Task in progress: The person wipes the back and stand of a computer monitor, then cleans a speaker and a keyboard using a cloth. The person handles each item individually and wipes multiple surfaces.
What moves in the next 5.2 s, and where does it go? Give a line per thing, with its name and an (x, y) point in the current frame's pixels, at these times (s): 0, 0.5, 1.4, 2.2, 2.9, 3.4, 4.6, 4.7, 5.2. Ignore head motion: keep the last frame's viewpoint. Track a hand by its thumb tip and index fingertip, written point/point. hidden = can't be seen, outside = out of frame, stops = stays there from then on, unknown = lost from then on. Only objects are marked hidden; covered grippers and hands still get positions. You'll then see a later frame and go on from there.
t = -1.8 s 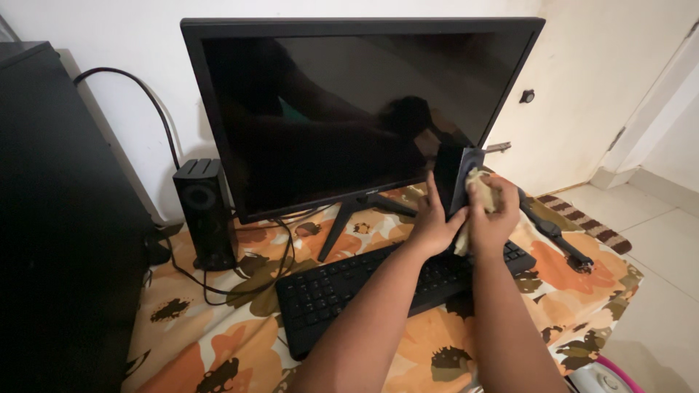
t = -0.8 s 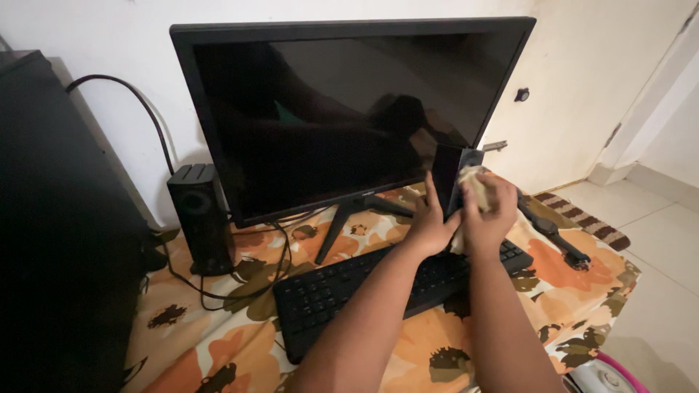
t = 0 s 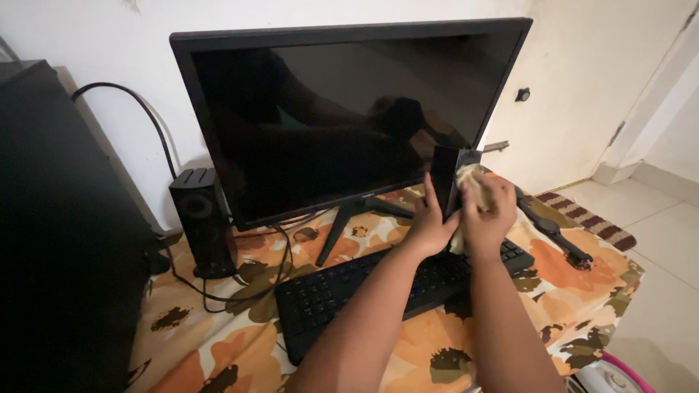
pale yellow cloth: (471, 193) (478, 198) (472, 195) (468, 192) (485, 192) (481, 199) (472, 196) (464, 195) (476, 191)
left hand: (463, 214)/(422, 173) (464, 211)/(423, 173) (463, 214)/(425, 171) (462, 215)/(425, 171) (465, 214)/(425, 173) (464, 210)/(425, 171) (451, 214)/(429, 177) (451, 213)/(428, 175) (446, 207)/(427, 172)
right hand: (469, 185)/(477, 177) (476, 187)/(484, 181) (475, 190)/(475, 177) (474, 189)/(472, 175) (484, 185)/(495, 178) (479, 185)/(483, 180) (474, 192)/(484, 176) (470, 197)/(474, 177) (473, 201)/(480, 181)

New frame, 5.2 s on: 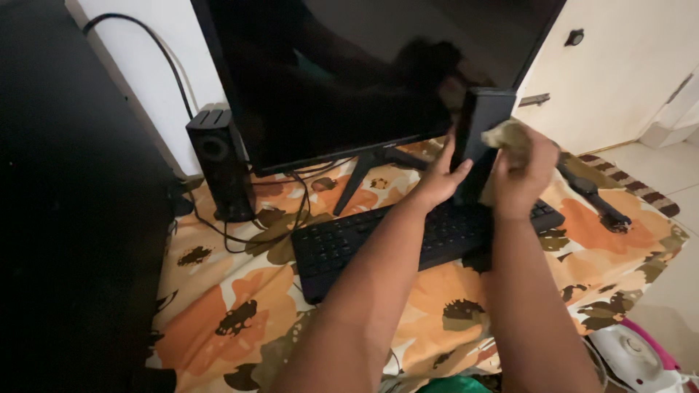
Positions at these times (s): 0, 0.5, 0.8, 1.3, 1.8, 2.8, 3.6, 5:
black desktop speaker: (479, 144) (482, 144) (479, 140) (487, 147) (494, 146) (486, 141) stops
pale yellow cloth: (506, 144) (498, 140) (496, 139) (523, 131) (518, 130) (467, 157) (474, 165) (491, 175)
left hand: (471, 162)/(453, 124) (472, 167)/(457, 126) (474, 177)/(453, 123) (476, 186)/(460, 123) (476, 188)/(462, 129) (470, 188)/(461, 136) (473, 189)/(459, 126) (468, 197)/(458, 124)
right hand: (501, 155)/(512, 133) (493, 149)/(505, 145) (492, 144)/(509, 142) (513, 147)/(520, 126) (521, 146)/(520, 118) (477, 163)/(485, 148) (488, 160)/(495, 147) (489, 171)/(497, 161)

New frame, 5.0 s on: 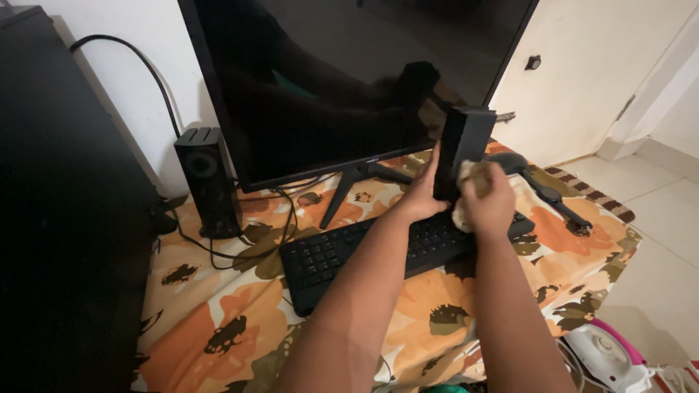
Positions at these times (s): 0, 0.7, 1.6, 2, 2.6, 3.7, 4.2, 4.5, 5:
black desktop speaker: (462, 156) (461, 155) (457, 154) (459, 157) (466, 150) (475, 137) (474, 135) (470, 135) (466, 136)
pale yellow cloth: (469, 186) (454, 200) (453, 214) (451, 219) (474, 202) stops
left hand: (448, 207)/(436, 139) (446, 206)/(437, 139) (439, 207)/(432, 141) (440, 204)/(432, 142) (458, 181)/(436, 132) (464, 172)/(439, 122) (465, 170)/(438, 122) stops
right hand: (467, 182)/(474, 172) (456, 189)/(463, 178) (452, 204)/(456, 201) (443, 211)/(446, 205) (467, 202)/(467, 194) (467, 195)/(465, 186) stops

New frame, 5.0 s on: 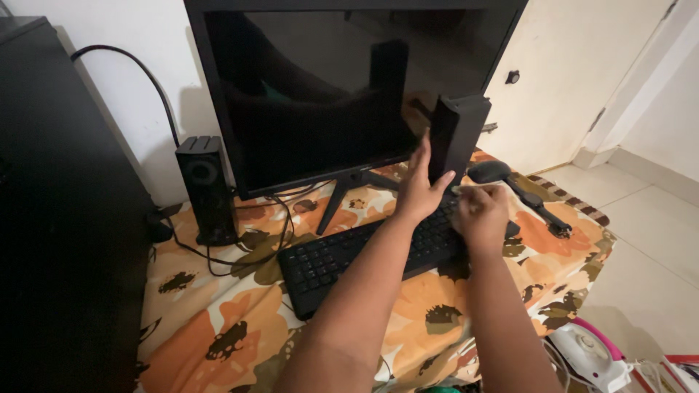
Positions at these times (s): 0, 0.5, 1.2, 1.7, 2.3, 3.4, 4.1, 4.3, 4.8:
black desktop speaker: (457, 142) (459, 141) (447, 145) (453, 147) (442, 136) (471, 152) (454, 138) (458, 145) (457, 158)
pale yellow cloth: (461, 207) (461, 210) (467, 215) (471, 205) (450, 141) (488, 157) (468, 166) (471, 170) (483, 156)
left hand: (453, 173)/(425, 127) (454, 172)/(426, 126) (472, 181)/(426, 144) (452, 154)/(440, 137) (449, 156)/(416, 137) (471, 176)/(443, 141) (454, 157)/(427, 132) (443, 152)/(432, 133) (454, 157)/(435, 146)
right hand: (460, 197)/(458, 189) (462, 195)/(462, 186) (452, 200)/(472, 168) (472, 187)/(489, 169) (452, 148)/(456, 134) (487, 160)/(494, 148) (452, 169)/(482, 143) (446, 173)/(486, 146) (472, 166)/(487, 149)

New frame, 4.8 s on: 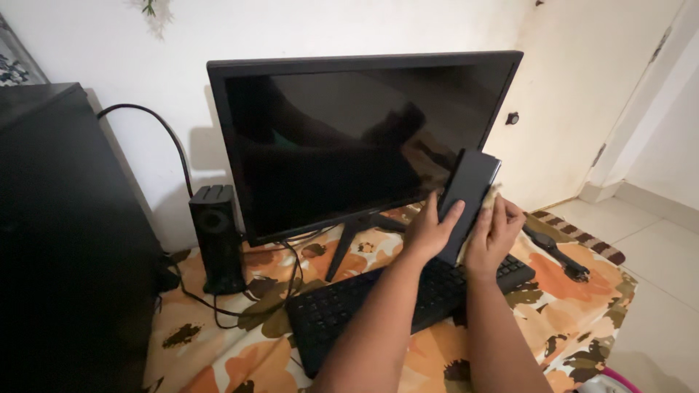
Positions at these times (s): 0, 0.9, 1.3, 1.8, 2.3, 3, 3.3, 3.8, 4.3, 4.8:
black desktop speaker: (464, 204) (480, 207) (482, 218) (477, 203) (467, 196) (463, 192) (477, 200) (442, 180) (461, 193) (441, 201)
pale yellow cloth: (490, 202) (484, 206) (523, 217) (477, 211) (460, 212) (459, 209) (489, 207) (447, 219) (489, 218) (484, 230)
left hand: (461, 204)/(442, 191) (477, 226)/(451, 195) (486, 241)/(462, 198) (473, 220)/(448, 190) (462, 208)/(438, 185) (456, 203)/(434, 183) (472, 216)/(448, 188) (437, 190)/(415, 177) (468, 207)/(445, 182) (448, 197)/(438, 187)
right hand: (481, 212)/(494, 195) (489, 211)/(495, 200) (520, 218)/(531, 208) (480, 222)/(484, 208) (462, 223)/(465, 211) (458, 221)/(463, 210) (482, 217)/(490, 210) (441, 223)/(443, 209) (489, 214)/(499, 205) (493, 216)/(503, 206)

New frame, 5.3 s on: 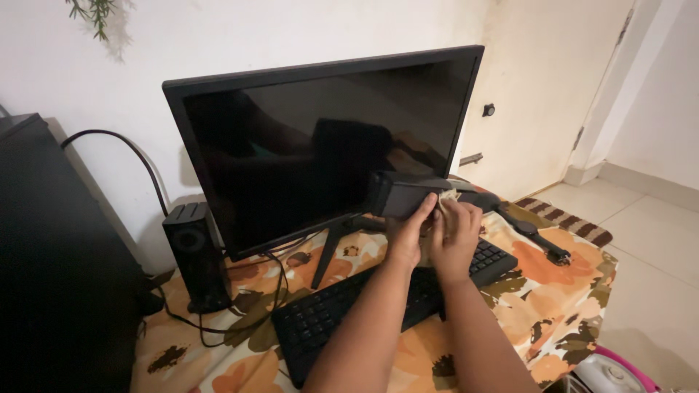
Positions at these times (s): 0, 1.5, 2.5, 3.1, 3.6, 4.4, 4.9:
black desktop speaker: (415, 199) (429, 201) (428, 200) (418, 190) (416, 200) (419, 205) (426, 207)
pale yellow cloth: (443, 210) (454, 217) (449, 244) (446, 244) (444, 246) (449, 251) (445, 253)
left hand: (431, 197)/(421, 189) (443, 219)/(440, 205) (438, 218)/(433, 203) (434, 200)/(395, 179) (422, 195)/(405, 187) (419, 196)/(403, 190) (426, 200)/(409, 190)
right hand: (443, 213)/(452, 202) (459, 215)/(461, 198) (491, 209)/(469, 206) (473, 214)/(470, 211) (482, 210)/(471, 210) (480, 210)/(477, 212) (477, 209)/(473, 206)

